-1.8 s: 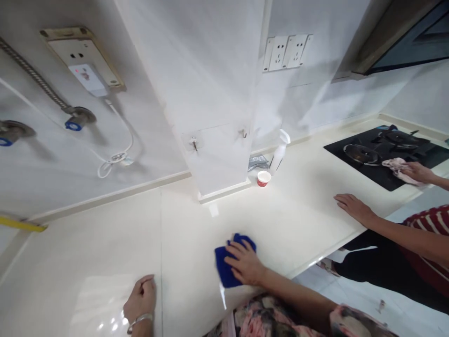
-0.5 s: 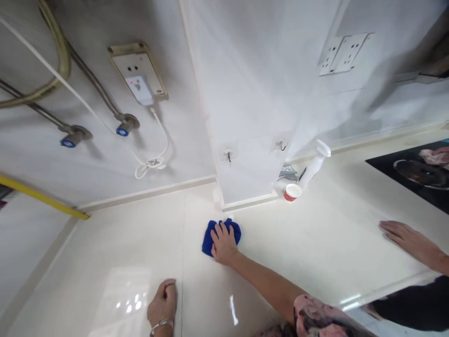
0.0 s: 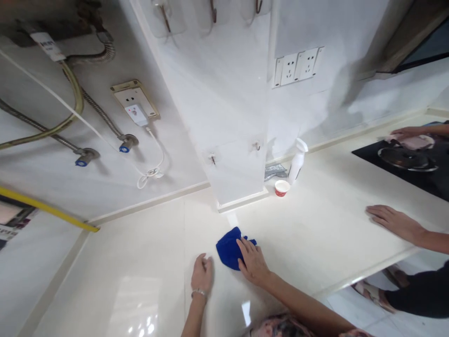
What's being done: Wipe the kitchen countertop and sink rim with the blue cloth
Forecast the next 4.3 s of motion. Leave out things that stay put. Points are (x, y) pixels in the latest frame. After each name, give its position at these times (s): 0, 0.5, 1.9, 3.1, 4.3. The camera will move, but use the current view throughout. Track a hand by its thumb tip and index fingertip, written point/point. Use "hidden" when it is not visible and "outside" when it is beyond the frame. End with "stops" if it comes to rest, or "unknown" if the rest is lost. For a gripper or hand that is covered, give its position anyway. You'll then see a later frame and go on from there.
blue cloth: (234, 248) (240, 253) (247, 258) (234, 211) (241, 256)
left hand: (207, 259)/(205, 257) (230, 250)/(227, 251) (225, 256)/(225, 247) (201, 221)/(202, 216) (221, 272)/(217, 260)
right hand: (241, 260)/(236, 241) (248, 263)/(247, 234) (266, 241)/(263, 229) (255, 196)/(249, 195) (261, 241)/(261, 229)

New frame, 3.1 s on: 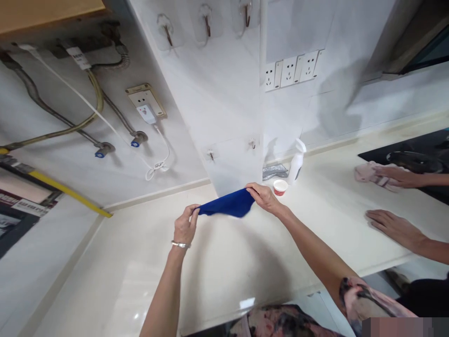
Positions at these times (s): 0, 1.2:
blue cloth: (228, 204) (235, 248)
left hand: (197, 211)/(200, 207) (215, 261)/(212, 249)
right hand: (248, 191)/(243, 191) (255, 236)/(256, 225)

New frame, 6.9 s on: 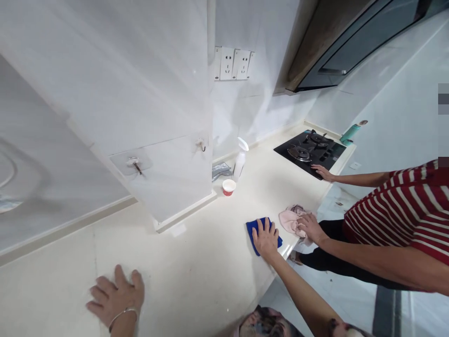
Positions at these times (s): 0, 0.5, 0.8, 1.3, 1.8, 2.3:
blue cloth: (262, 235) (219, 251) (220, 271) (227, 266) (248, 230) (248, 228)
right hand: (255, 230)/(259, 221) (208, 260)/(209, 240) (210, 285)/(207, 262) (222, 270)/(217, 252) (243, 227)/(243, 217) (241, 228)/(243, 215)

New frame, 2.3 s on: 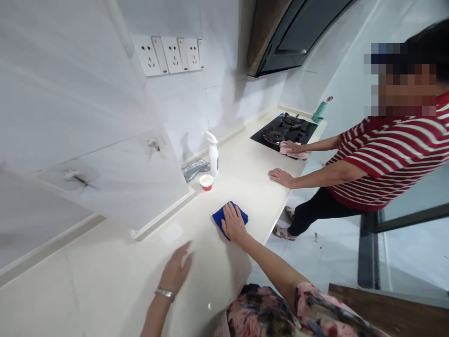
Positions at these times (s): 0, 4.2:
blue cloth: (229, 218) (255, 213)
left hand: (190, 256)/(191, 246) (111, 287)/(93, 287)
right hand: (222, 220)/(223, 208) (247, 204)/(251, 199)

